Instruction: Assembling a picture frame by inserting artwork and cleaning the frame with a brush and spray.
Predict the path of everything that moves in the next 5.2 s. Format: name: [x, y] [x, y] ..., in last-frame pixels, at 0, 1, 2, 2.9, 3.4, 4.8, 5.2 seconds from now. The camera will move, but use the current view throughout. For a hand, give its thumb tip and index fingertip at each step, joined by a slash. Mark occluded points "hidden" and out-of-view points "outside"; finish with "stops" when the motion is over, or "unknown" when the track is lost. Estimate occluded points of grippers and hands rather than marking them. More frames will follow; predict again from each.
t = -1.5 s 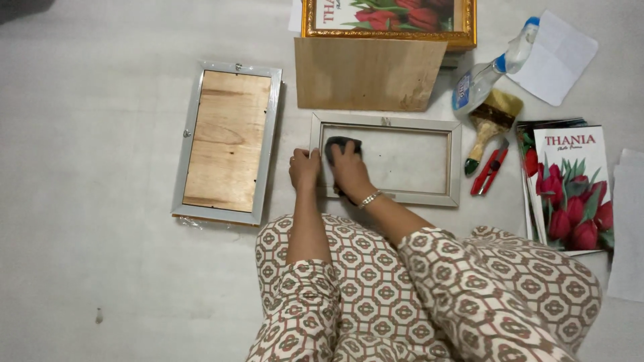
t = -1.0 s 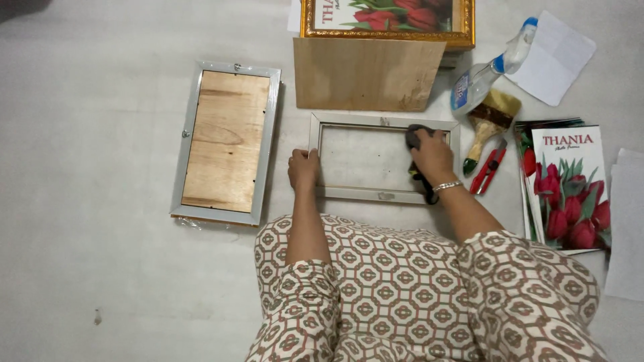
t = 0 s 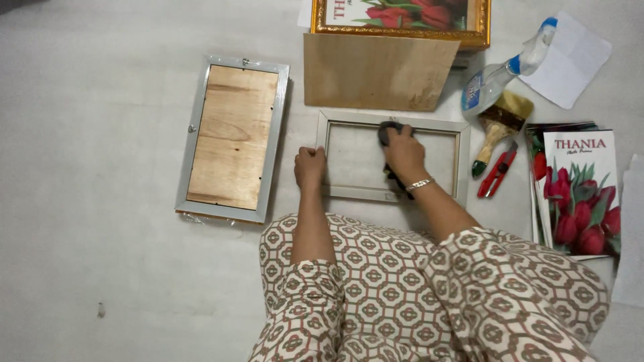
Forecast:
dark wiping cloth: [390, 139] [336, 138] [336, 150] [370, 157] [374, 168] [430, 180] [397, 172]
left hand: [322, 151]/[315, 155] [321, 157]/[313, 155] [316, 161]/[314, 156] stops
right hand: [389, 148]/[391, 133] [335, 155]/[331, 131] [338, 160]/[332, 145] [373, 166]/[368, 146] [383, 178]/[369, 166] [438, 183]/[424, 176] [402, 182]/[395, 165]

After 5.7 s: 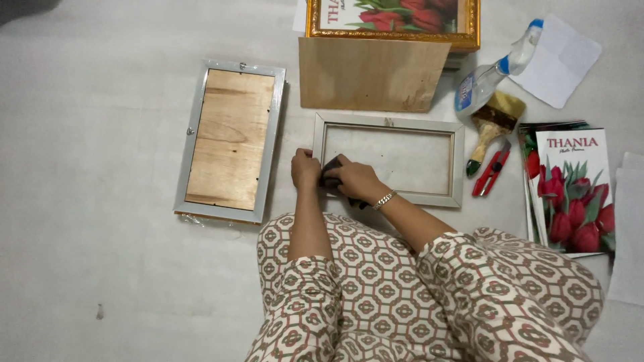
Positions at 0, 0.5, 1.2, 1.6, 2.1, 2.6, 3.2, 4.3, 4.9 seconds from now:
dark wiping cloth: [333, 174] [425, 184] [348, 180] [349, 181] [451, 184] [358, 166] [409, 166] [385, 158] [398, 155]
right hand: [341, 188]/[328, 176] [436, 192]/[421, 186] [353, 191]/[345, 179] [358, 193]/[348, 183] [457, 188]/[449, 187] [365, 181]/[354, 167] [417, 176]/[406, 166] [388, 169]/[385, 152] [390, 166]/[396, 149]

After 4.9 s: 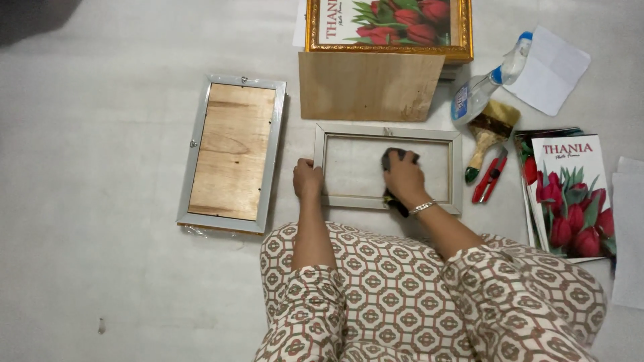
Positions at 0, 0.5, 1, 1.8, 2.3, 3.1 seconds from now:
dark wiping cloth: [395, 163] [338, 161] [435, 156] [336, 144] [436, 151] [349, 147]
right hand: [387, 173]/[393, 156] [340, 174]/[335, 157] [437, 162]/[437, 149] [337, 156]/[334, 141] [436, 157]/[437, 146] [344, 159]/[346, 144]

